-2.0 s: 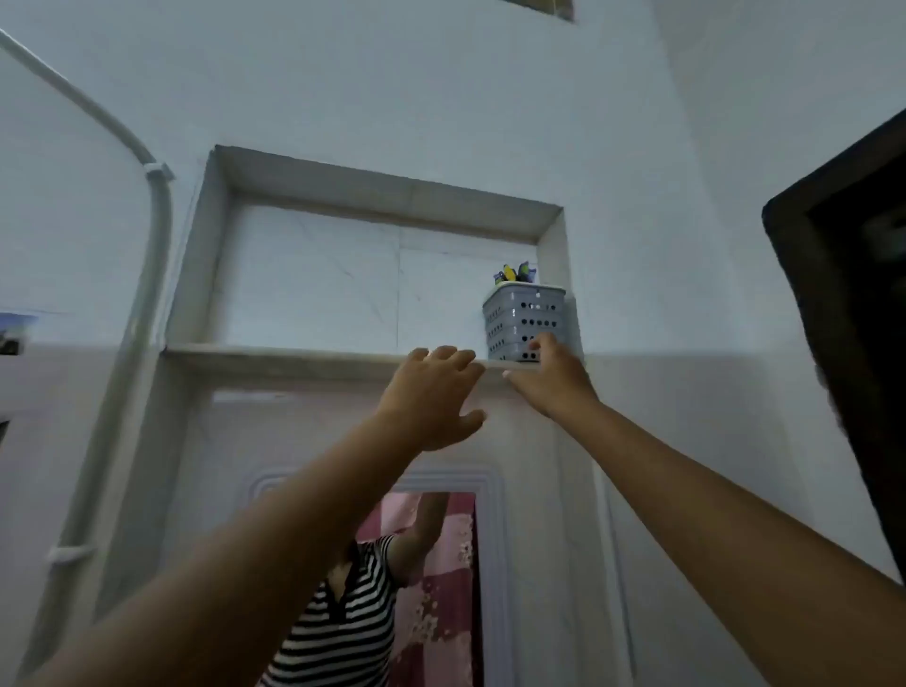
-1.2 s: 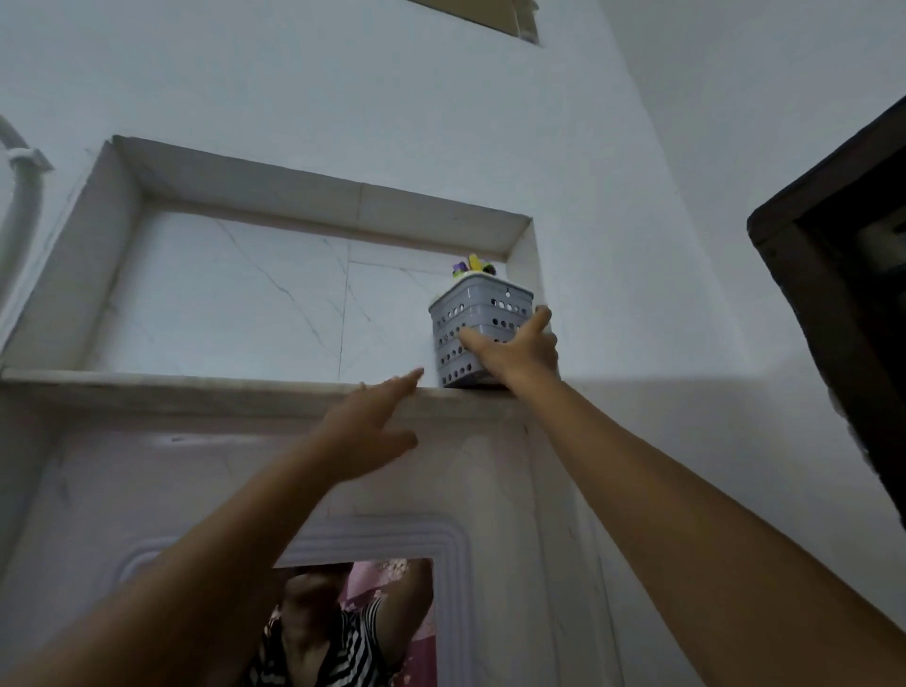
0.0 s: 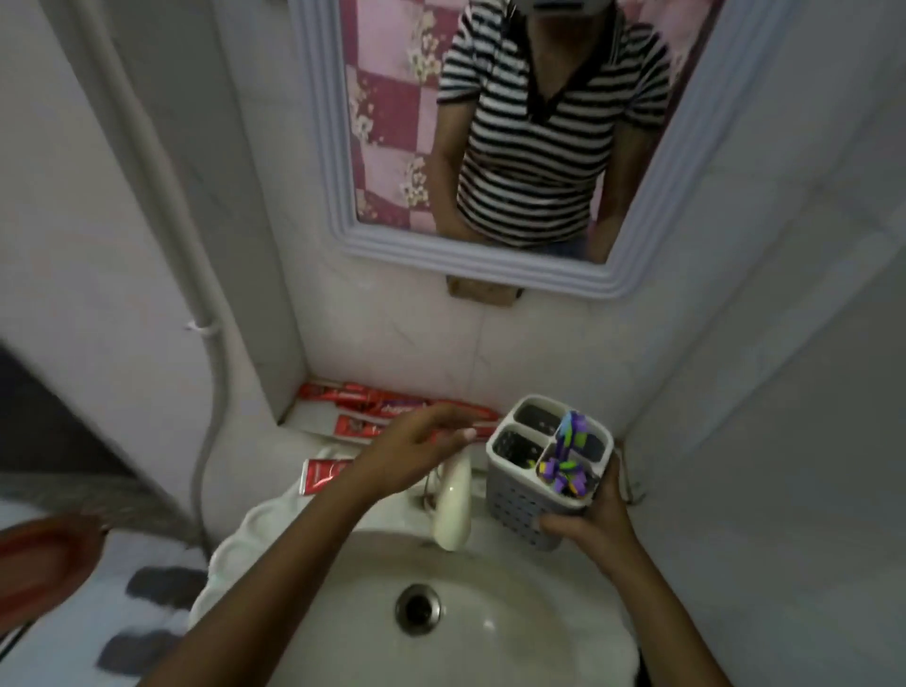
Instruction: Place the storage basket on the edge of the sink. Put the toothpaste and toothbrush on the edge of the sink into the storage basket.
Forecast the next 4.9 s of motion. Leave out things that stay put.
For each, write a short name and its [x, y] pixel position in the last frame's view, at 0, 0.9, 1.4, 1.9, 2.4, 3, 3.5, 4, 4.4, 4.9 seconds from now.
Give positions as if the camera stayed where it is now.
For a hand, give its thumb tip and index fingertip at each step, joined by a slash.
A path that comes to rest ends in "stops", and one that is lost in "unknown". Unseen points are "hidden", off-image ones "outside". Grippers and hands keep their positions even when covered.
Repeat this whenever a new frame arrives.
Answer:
gray perforated storage basket: [545, 475] [535, 510] [538, 511] [536, 516] [536, 514] [536, 503] [535, 506] [533, 516] [534, 515] [531, 507]
red and purple Colgate toothpaste tube: [328, 476] [358, 465] [493, 415] [530, 459] [519, 460] stops
large red Closeup toothpaste tube: [389, 405] [389, 405] [389, 405] [389, 405] [389, 405] [393, 403] [426, 351] [551, 407] [552, 449] [552, 449]
left hand: [472, 431]/[480, 422] [361, 482]/[364, 457] [485, 427]/[507, 400] [533, 439]/[551, 432] [522, 454]/[521, 425] [400, 411]/[409, 396] [430, 366]/[444, 337] [556, 427]/[585, 428] [550, 386]/[577, 370] [459, 439]/[460, 427]
right hand: [541, 536]/[573, 451] [557, 581]/[574, 485] [549, 583]/[567, 478] [553, 574]/[571, 474] [551, 584]/[566, 478] [550, 561]/[569, 477] [539, 572]/[567, 473] [546, 568]/[572, 471] stops

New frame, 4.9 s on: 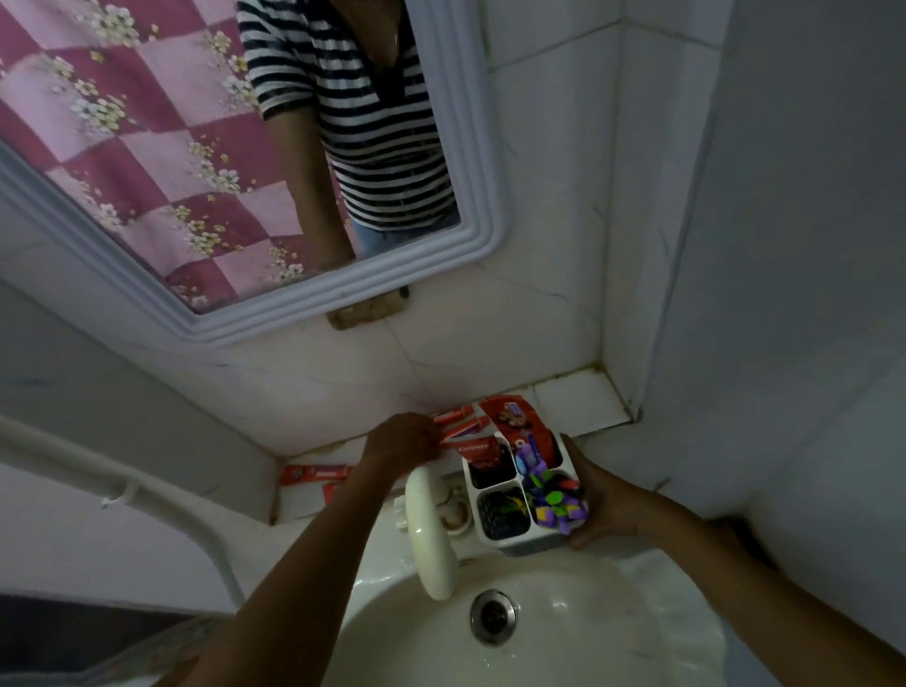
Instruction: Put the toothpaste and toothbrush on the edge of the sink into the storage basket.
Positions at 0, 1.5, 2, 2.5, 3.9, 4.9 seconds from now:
small red toothpaste tube: [453, 432] [475, 447] hidden hidden hidden hidden
slim red toothpaste tube: [450, 416] hidden [438, 420] [429, 409] hidden hidden
small red toothpaste tube: [337, 492] [337, 492] [337, 492] [337, 492] [337, 492] [434, 467]
left hand: [441, 450]/[440, 434] [471, 448]/[474, 424] [423, 430]/[427, 407] [404, 418]/[403, 414] [387, 421]/[395, 409] [447, 480]/[442, 458]

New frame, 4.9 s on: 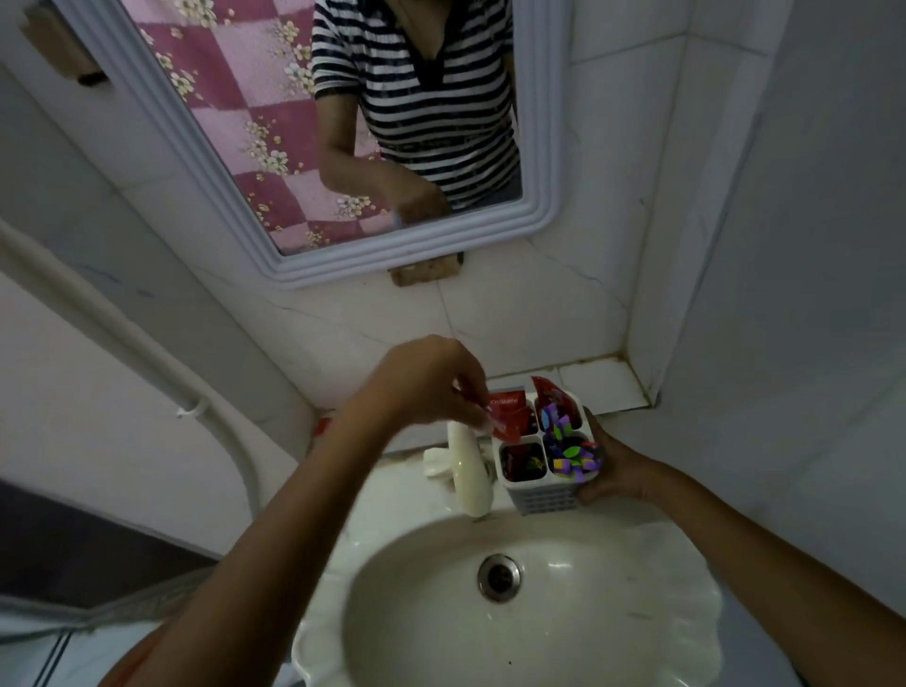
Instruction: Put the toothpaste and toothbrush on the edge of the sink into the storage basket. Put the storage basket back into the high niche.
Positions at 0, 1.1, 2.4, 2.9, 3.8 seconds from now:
gray perforated storage basket: [544, 458] [541, 459] [563, 399] hidden hidden
small red toothpaste tube: [324, 425] [383, 413] [524, 351] [524, 351] hidden
left hand: [490, 415]/[485, 399] [394, 402]/[386, 405] [512, 345]/[519, 346] unknown
right hand: [580, 497]/[572, 405] [575, 503]/[573, 406] [575, 448]/[593, 346] unknown

